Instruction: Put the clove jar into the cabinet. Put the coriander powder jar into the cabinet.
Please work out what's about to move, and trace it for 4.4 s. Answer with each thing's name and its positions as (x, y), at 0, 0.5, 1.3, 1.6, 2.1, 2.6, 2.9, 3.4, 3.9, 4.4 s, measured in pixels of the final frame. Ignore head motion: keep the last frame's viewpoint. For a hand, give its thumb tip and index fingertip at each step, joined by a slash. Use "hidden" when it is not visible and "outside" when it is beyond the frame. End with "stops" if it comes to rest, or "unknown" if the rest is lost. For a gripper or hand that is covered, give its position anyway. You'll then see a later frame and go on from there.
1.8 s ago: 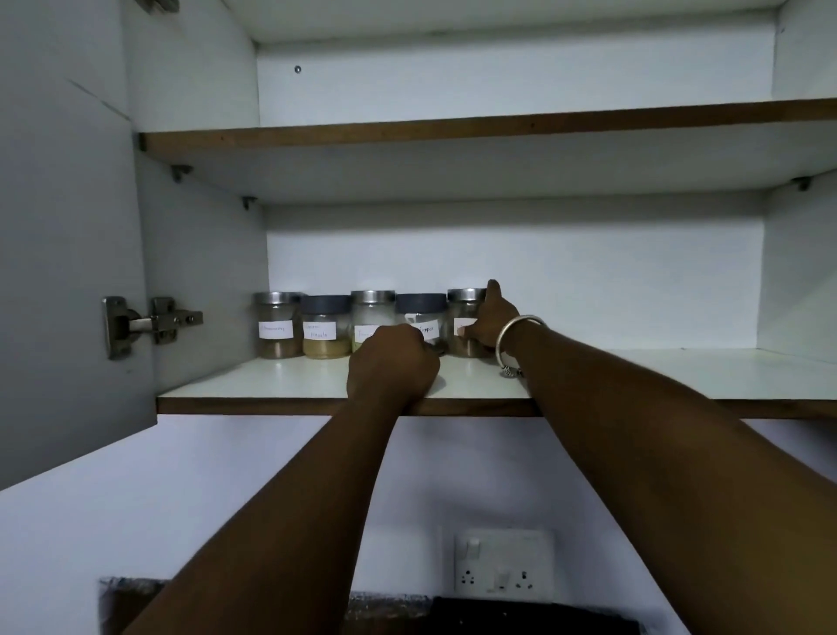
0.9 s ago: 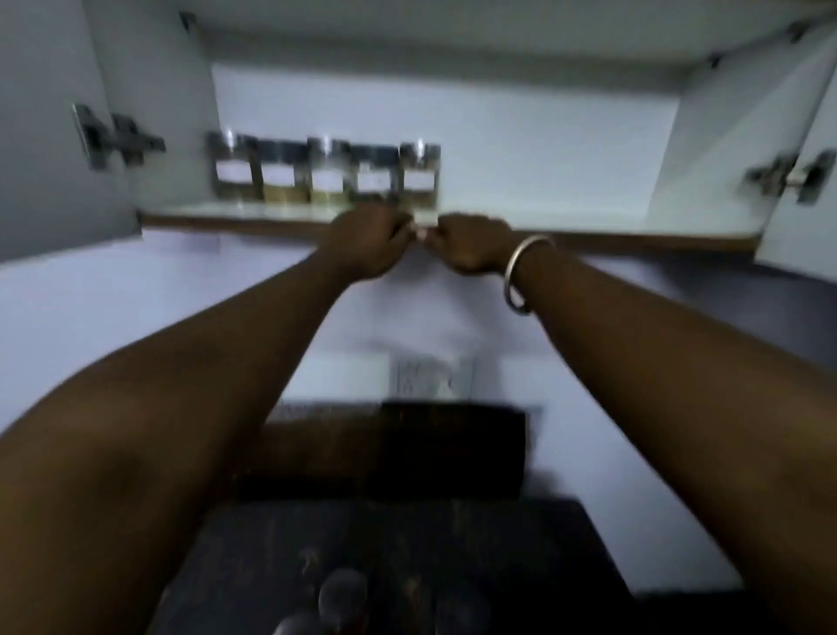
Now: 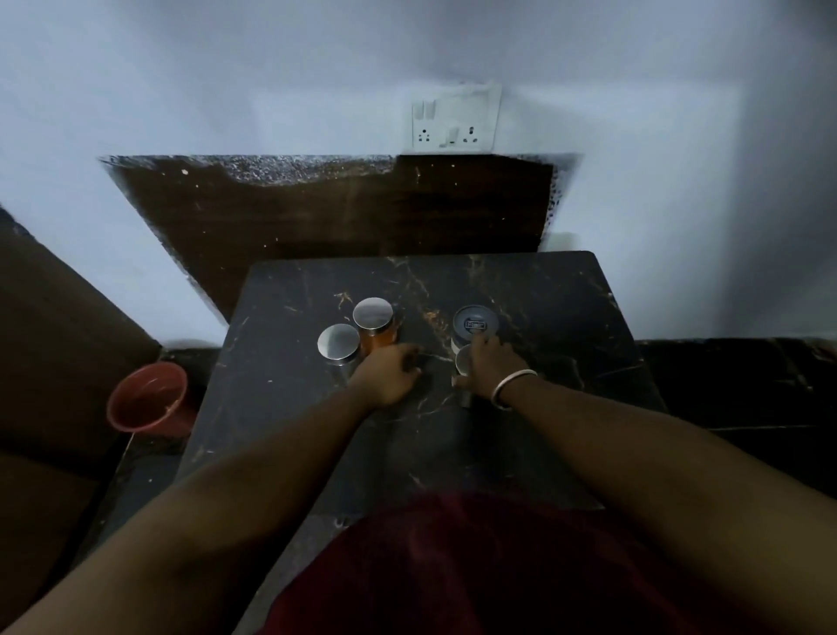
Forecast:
clove jar with steel lid: (468, 369) (452, 305) (456, 157) outside outside outside outside outside stops
left hand: (415, 371)/(421, 352) (431, 285)/(455, 287) (446, 154)/(487, 165) outside outside outside outside outside (449, 56)/(456, 19) (419, 367)/(434, 346)
right hand: (455, 382)/(478, 339) (476, 283)/(441, 255) (468, 139)/(465, 103) outside outside outside outside outside (451, 74)/(458, 43) (454, 340)/(460, 307)

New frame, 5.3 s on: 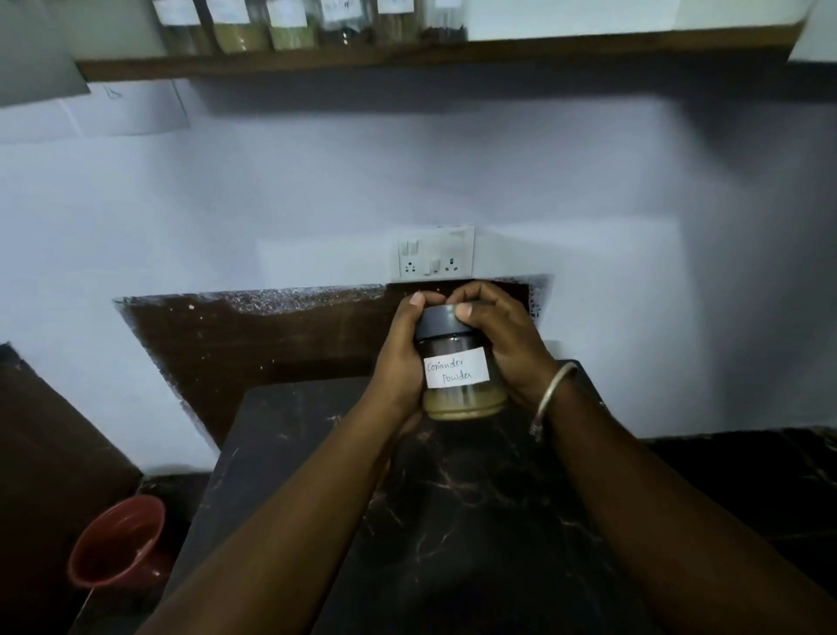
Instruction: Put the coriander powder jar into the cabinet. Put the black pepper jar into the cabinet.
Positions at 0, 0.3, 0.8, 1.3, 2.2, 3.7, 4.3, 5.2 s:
coriander powder jar with grey lid: (459, 363) (471, 331) (485, 209) outside outside hidden hidden (498, 8)
black pepper jar with steel lid: (332, 475) (332, 475) (332, 475) hidden hidden (329, 483) (341, 475) (392, 394)
left hand: (424, 301)/(448, 311) (436, 260)/(462, 283) (443, 138)/(465, 175) outside (466, 28)/(435, 60) (344, 465)/(329, 434) (332, 451)/(346, 435) (385, 337)/(383, 340)
right hand: (453, 314)/(452, 311) (475, 276)/(470, 277) (470, 205)/(501, 119) outside (482, 15)/outside (347, 470)/(352, 435) (353, 501)/(347, 454) (371, 449)/(415, 337)

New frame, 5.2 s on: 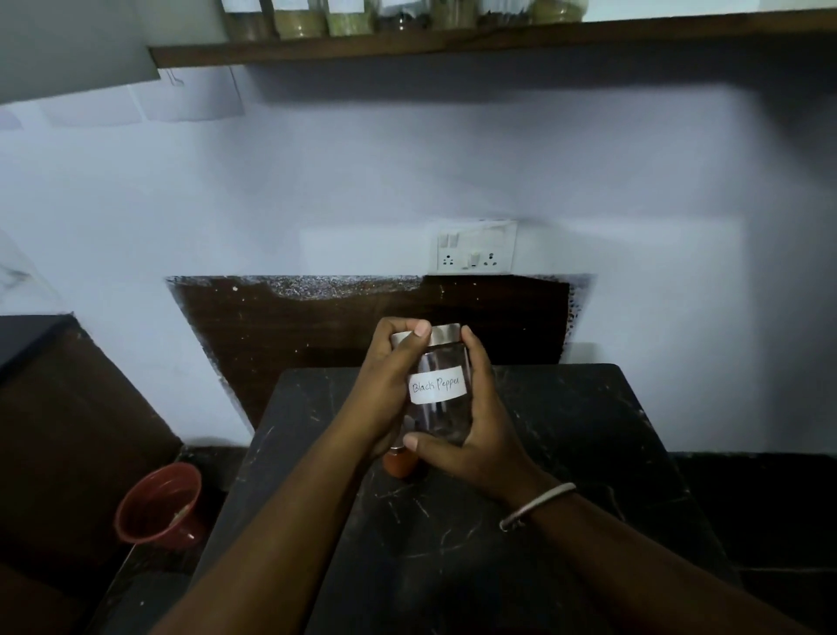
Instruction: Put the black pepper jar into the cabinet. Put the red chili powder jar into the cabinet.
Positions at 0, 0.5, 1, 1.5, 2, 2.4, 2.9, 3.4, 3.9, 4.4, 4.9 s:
black pepper jar with steel lid: (435, 385) (502, 285) outside outside outside stops
red chili powder jar with steel lid: (400, 460) (400, 460) (400, 460) (400, 460) (400, 460) (400, 460) (400, 460) (397, 440) (394, 435) (404, 379) (448, 323)
left hand: (430, 327)/(426, 330) (488, 202)/(492, 217) outside (562, 3)/(525, 43) (564, 8)/(530, 29) (564, 10)/(524, 41) (541, 62)/(531, 45) (406, 447)/(392, 401) (406, 440)/(394, 411) (401, 364)/(401, 330) (437, 296)/(446, 279)
right hand: (409, 438)/(459, 329) (470, 335)/(538, 216) (617, 0)/outside outside (595, 8)/outside (594, 10)/outside (556, 54)/(574, 41) (397, 445)/(398, 412) (393, 459)/(392, 415) (402, 421)/(403, 381) (431, 369)/(441, 324)

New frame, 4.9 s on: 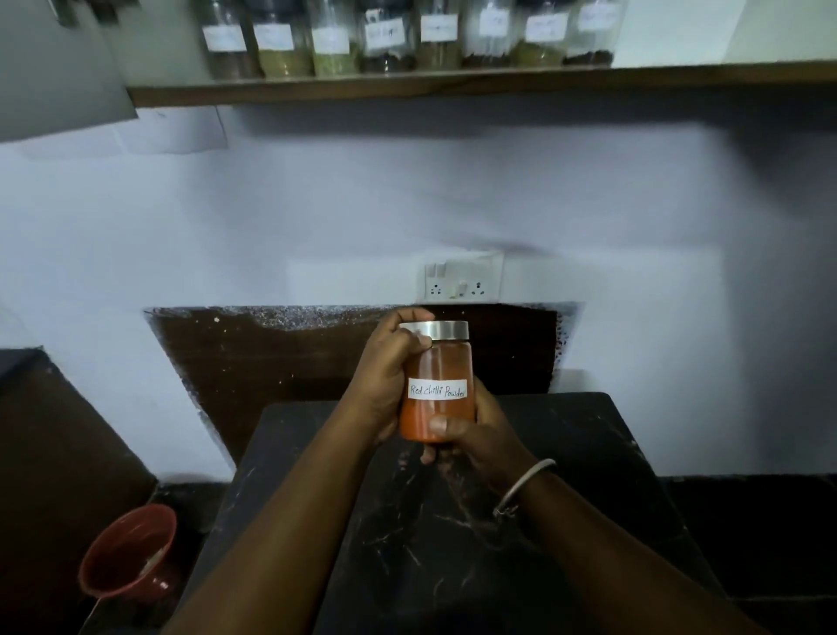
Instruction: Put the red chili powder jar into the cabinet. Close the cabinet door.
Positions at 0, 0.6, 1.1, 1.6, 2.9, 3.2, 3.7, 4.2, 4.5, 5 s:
red chili powder jar with steel lid: (437, 381) (651, 18) (662, 6) (639, 22) (644, 30) stops
left hand: (425, 345)/(434, 326) outside (541, 55)/(496, 97) (540, 58)/(498, 92) (546, 83)/(490, 97) (547, 84)/(492, 98) (548, 86)/(496, 100) (410, 132)/(396, 73) outside unknown
right hand: (420, 422)/(430, 371) (590, 94)/outside (637, 39)/outside (610, 27)/outside (575, 75)/(586, 59) (533, 70)/(517, 48) (513, 64)/(518, 36) (372, 88)/(368, 49) outside unknown

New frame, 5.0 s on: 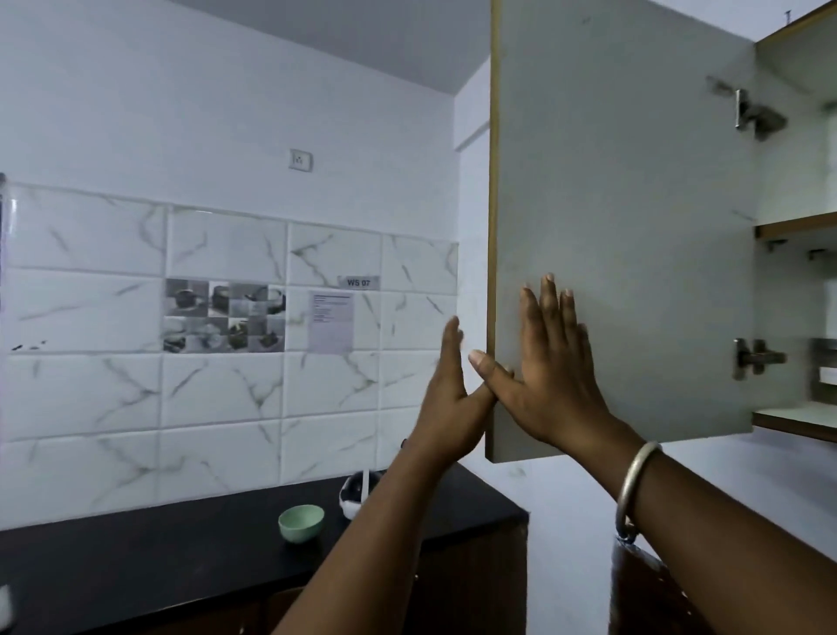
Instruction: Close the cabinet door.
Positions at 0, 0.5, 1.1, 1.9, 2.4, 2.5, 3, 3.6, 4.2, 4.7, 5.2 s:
wood-grain cabinet door: (625, 229) (699, 245) outside outside outside outside outside stops
left hand: (500, 369)/(460, 316) (612, 392)/(628, 334) outside outside outside outside unknown
right hand: (478, 351)/(526, 283) (597, 358)/(676, 276) outside outside outside outside unknown

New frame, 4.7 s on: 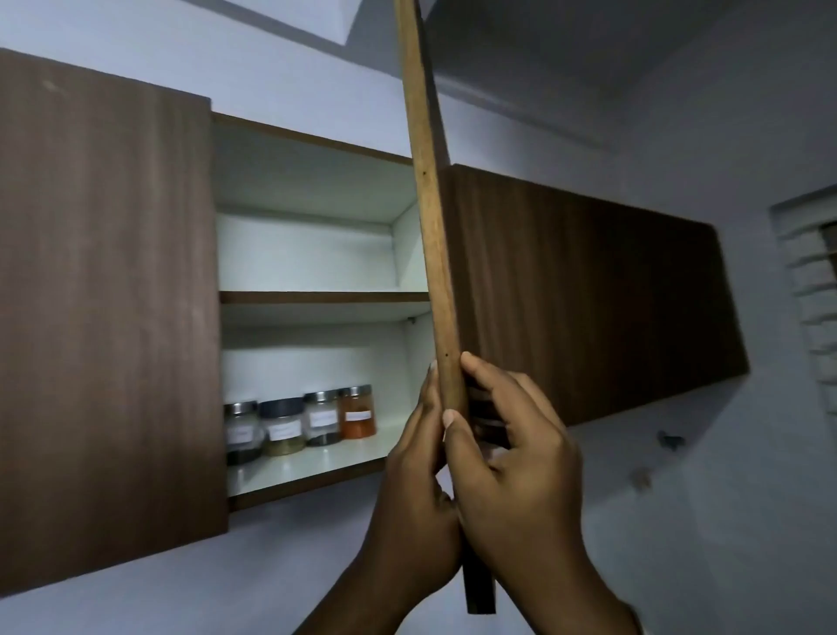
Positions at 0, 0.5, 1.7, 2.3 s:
wood-grain cabinet door: (92, 321) (92, 321) outside outside
wood-grain cabinet door: (442, 295) (378, 303) (370, 312) (360, 313)
left hand: (486, 431)/(452, 359) (274, 457)/(282, 412) (180, 547)/(185, 440) (194, 531)/(189, 439)
right hand: (455, 412)/(463, 351) (256, 429)/(282, 361) (264, 426)/(279, 379) (265, 426)/(280, 379)

